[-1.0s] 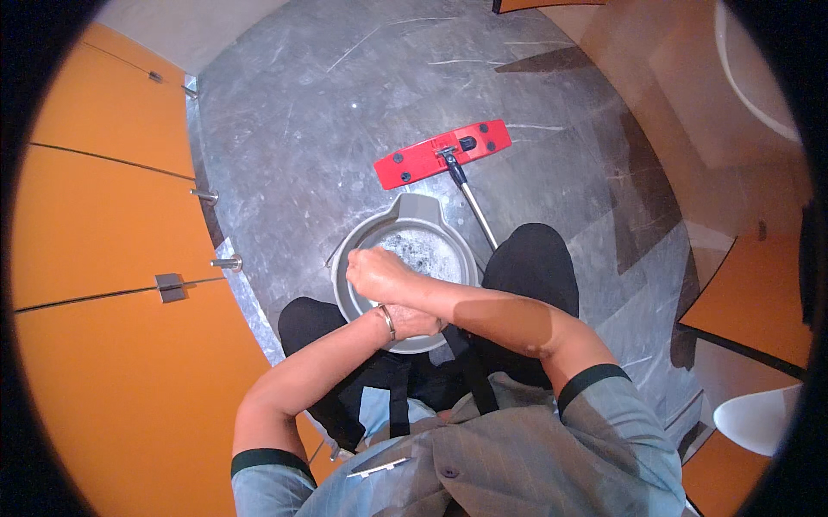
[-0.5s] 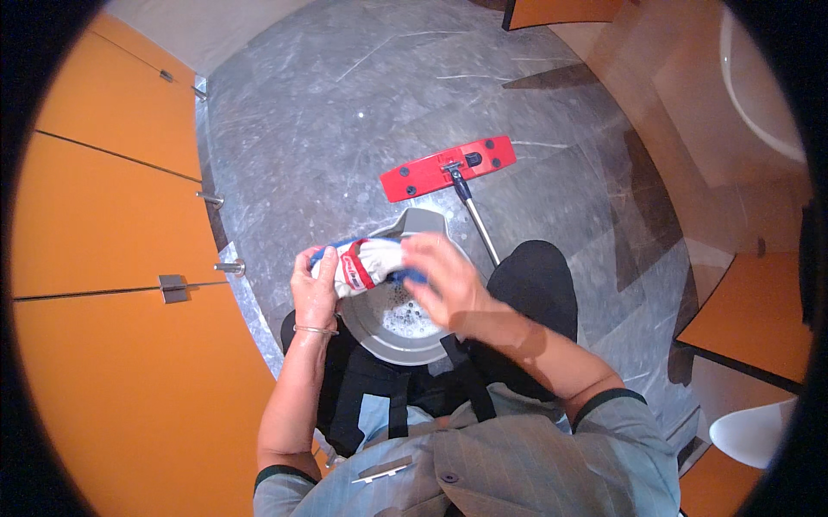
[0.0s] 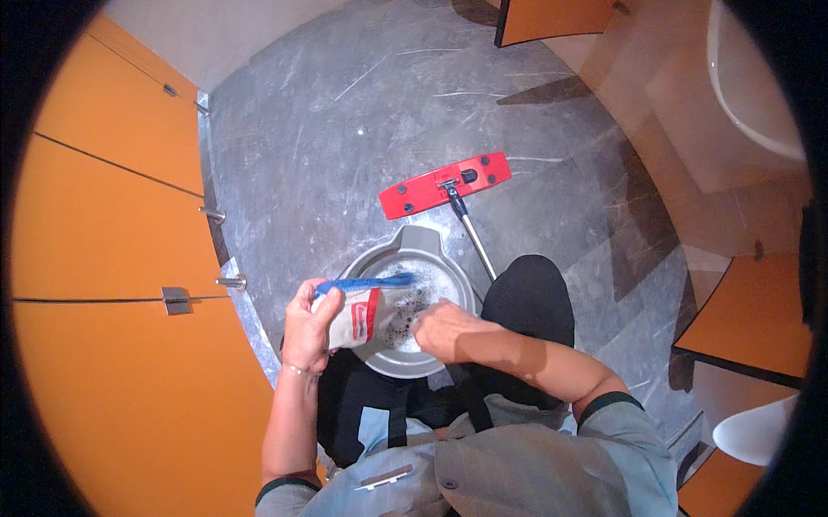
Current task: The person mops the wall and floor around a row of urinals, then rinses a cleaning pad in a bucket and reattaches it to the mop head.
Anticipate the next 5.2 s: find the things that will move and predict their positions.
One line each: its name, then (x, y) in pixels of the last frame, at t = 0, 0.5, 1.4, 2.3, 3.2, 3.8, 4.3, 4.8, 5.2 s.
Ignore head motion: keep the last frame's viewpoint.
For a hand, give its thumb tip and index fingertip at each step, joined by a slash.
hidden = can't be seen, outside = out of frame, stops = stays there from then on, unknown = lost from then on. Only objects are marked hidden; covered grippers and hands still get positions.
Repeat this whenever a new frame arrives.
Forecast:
white and blue mop pad: (356, 310) (329, 297) (305, 183) hidden hidden hidden hidden hidden hidden
red flat mop with metal handle: (448, 186) (448, 186) outside hidden hidden hidden hidden hidden hidden
left hand: (330, 282)/(330, 279) (278, 285)/(285, 280) (284, 68)/(311, 85) unknown
right hand: (415, 347)/(408, 333) (496, 255)/(502, 239) (634, 288)/(638, 279) unknown

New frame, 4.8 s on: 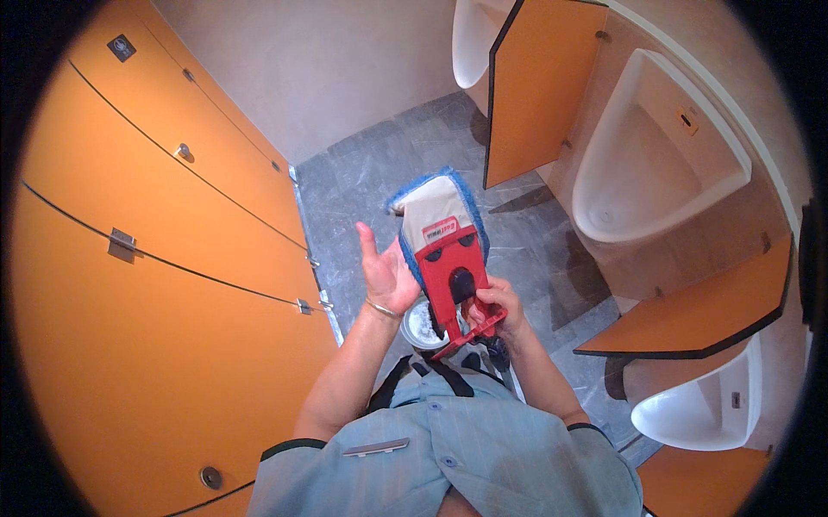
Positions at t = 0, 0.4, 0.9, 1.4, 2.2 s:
white and blue mop pad: (437, 213) (424, 228) (401, 226) (377, 214) (467, 213)
red flat mop with metal handle: (461, 291) (447, 294) (436, 289) (432, 278) (455, 267)
left hand: (364, 226)/(429, 215) (403, 234)/(433, 236) (389, 233)/(412, 233) (364, 234)/(389, 224) (437, 282)/(436, 258)
right hand: (482, 290)/(468, 292) (487, 292)/(462, 300) (455, 319)/(454, 313) (448, 279)/(445, 274) (468, 281)/(473, 257)

